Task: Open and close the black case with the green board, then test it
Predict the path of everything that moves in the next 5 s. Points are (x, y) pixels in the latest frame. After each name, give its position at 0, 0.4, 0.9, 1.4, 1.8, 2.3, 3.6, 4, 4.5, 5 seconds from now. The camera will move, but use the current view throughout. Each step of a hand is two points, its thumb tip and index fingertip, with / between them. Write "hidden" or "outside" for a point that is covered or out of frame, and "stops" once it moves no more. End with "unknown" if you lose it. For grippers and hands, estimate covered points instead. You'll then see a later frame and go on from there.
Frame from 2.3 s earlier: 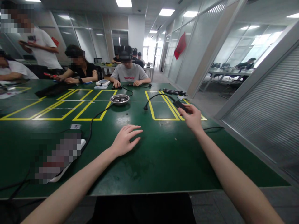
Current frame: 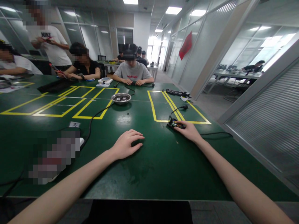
green circuit board with black power cord: (178, 125) (147, 149) (148, 144) (148, 144) (148, 143) (148, 141) (146, 135) stops
black plastic case lid: (172, 123) (143, 140) (145, 136) (146, 133) (147, 130) stops
black plastic case base: (171, 127) (146, 154) (147, 150) (148, 145) stops
left hand: (142, 144)/(146, 140) (145, 155)/(144, 147) (146, 154)/(147, 143) (144, 154)/(146, 136) (144, 153)/(146, 135) (142, 146)/(145, 136) (136, 135)/(138, 135) stops
right hand: (174, 128)/(174, 124) (147, 156)/(143, 148) (147, 150)/(147, 144) (148, 149)/(146, 141) (148, 147)/(147, 140) (149, 146)/(147, 137) (155, 134)/(155, 136) (154, 138)/(152, 135) (154, 138)/(151, 134) (156, 133)/(156, 135)

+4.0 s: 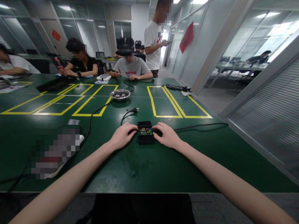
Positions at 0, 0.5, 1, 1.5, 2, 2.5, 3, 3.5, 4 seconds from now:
green circuit board with black power cord: (146, 132) (145, 131) (146, 130) (145, 137) (146, 139) (145, 136) stops
left hand: (135, 131)/(138, 130) (135, 131)/(138, 129) (135, 129)/(137, 129) (133, 135)/(132, 136) (132, 139)/(133, 140) (135, 137)/(137, 136) (134, 134)/(137, 133) (135, 134)/(136, 136) (138, 136)/(139, 124)
right hand: (153, 133)/(151, 131) (153, 133)/(150, 129) (156, 129)/(155, 130) (156, 134)/(156, 137) (156, 136)/(156, 139) (156, 136)/(153, 136) (154, 134)/(150, 133) (152, 134)/(152, 138) (151, 129)/(147, 125)

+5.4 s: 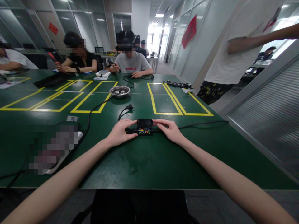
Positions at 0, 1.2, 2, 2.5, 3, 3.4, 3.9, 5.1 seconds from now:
black plastic case lid: (145, 123) (145, 126) (145, 125) (145, 126) (146, 130) (145, 130) (146, 131) (145, 133)
left hand: (137, 134)/(139, 121) (136, 127)/(139, 122) (138, 125)/(140, 124) (138, 125)/(140, 124) (139, 127)/(140, 129) (139, 129)/(141, 128) (143, 134)/(140, 131) (144, 139)/(141, 134)
right hand: (157, 124)/(151, 121) (153, 127)/(150, 126) (153, 126)/(149, 124) (153, 126)/(150, 125) (152, 126)/(151, 129) (150, 130)/(148, 128) (150, 134)/(148, 130) (146, 137)/(145, 133)

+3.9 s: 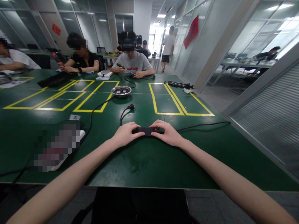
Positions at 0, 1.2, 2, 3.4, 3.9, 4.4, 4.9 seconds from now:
green circuit board with black power cord: (147, 132) (146, 134) (147, 133) (147, 136) (147, 137) (148, 136) (150, 138)
black plastic case lid: (147, 131) (146, 132) (147, 131) (147, 134) (147, 135) (148, 135) (150, 137)
left hand: (144, 133)/(141, 131) (145, 139)/(142, 133) (144, 136)/(145, 130) (146, 139)/(147, 131) (146, 140)/(145, 135) (146, 139)/(145, 134) (148, 141)/(150, 132)
right hand: (151, 133)/(149, 130) (147, 137)/(146, 133) (150, 137)/(151, 132) (148, 140)/(146, 132) (148, 141)/(149, 137) (147, 141)/(147, 135) (150, 141)/(154, 139)

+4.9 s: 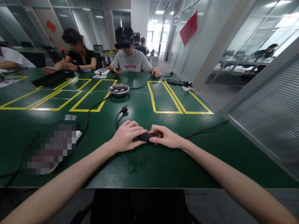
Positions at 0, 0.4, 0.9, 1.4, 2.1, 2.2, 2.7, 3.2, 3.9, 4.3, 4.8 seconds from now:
green circuit board with black power cord: (148, 138) (178, 106) (188, 110) (191, 110) (192, 112) (192, 112) (193, 110) (179, 121) (148, 145) (147, 138) (145, 135)
black plastic case lid: (148, 136) (177, 105) (188, 109) (191, 109) (196, 108) (196, 108) (197, 110) (181, 119) (144, 139) (144, 129) (144, 124)
black plastic case base: (148, 140) (177, 108) (188, 112) (191, 111) (193, 114) (193, 115) (194, 113) (181, 121) (145, 148) stops
left hand: (146, 141)/(148, 132) (139, 133)/(144, 118) (139, 137)/(144, 122) (139, 137)/(143, 132) (139, 137)/(143, 133) (139, 137)/(143, 133) (137, 134)/(144, 133) (137, 134)/(144, 133) (145, 151)/(142, 144) (143, 142)/(142, 137) (140, 137)/(139, 133)
right hand: (148, 141)/(152, 138) (180, 102)/(183, 109) (185, 110)/(190, 111) (187, 111)/(192, 111) (200, 107)/(198, 109) (200, 108)/(198, 109) (189, 111)/(193, 111) unknown

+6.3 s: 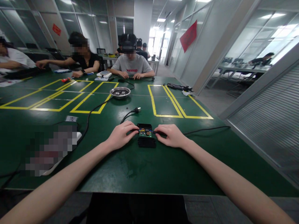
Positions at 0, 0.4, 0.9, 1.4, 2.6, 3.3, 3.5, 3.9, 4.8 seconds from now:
green circuit board with black power cord: (146, 133) (147, 142) (145, 138) (145, 138) (146, 139) stops
black plastic case lid: (144, 126) (144, 126) (144, 126) (144, 126) (145, 128) (147, 130) (147, 129) (147, 130) (147, 137)
left hand: (138, 132)/(140, 131) (139, 141)/(140, 141) (136, 138)/(138, 138) (134, 137)/(137, 137) (137, 135)/(137, 134) (140, 143)/(141, 129) (139, 143)/(141, 127) (140, 144)/(140, 130) (139, 143)/(140, 136)
right hand: (157, 135)/(154, 135) (158, 142)/(157, 144) (155, 139)/(155, 140) (152, 134)/(155, 138) (154, 133)/(153, 132) (152, 132)/(152, 128) (152, 132)/(151, 128) (152, 134)/(150, 131) (153, 144)/(152, 139)

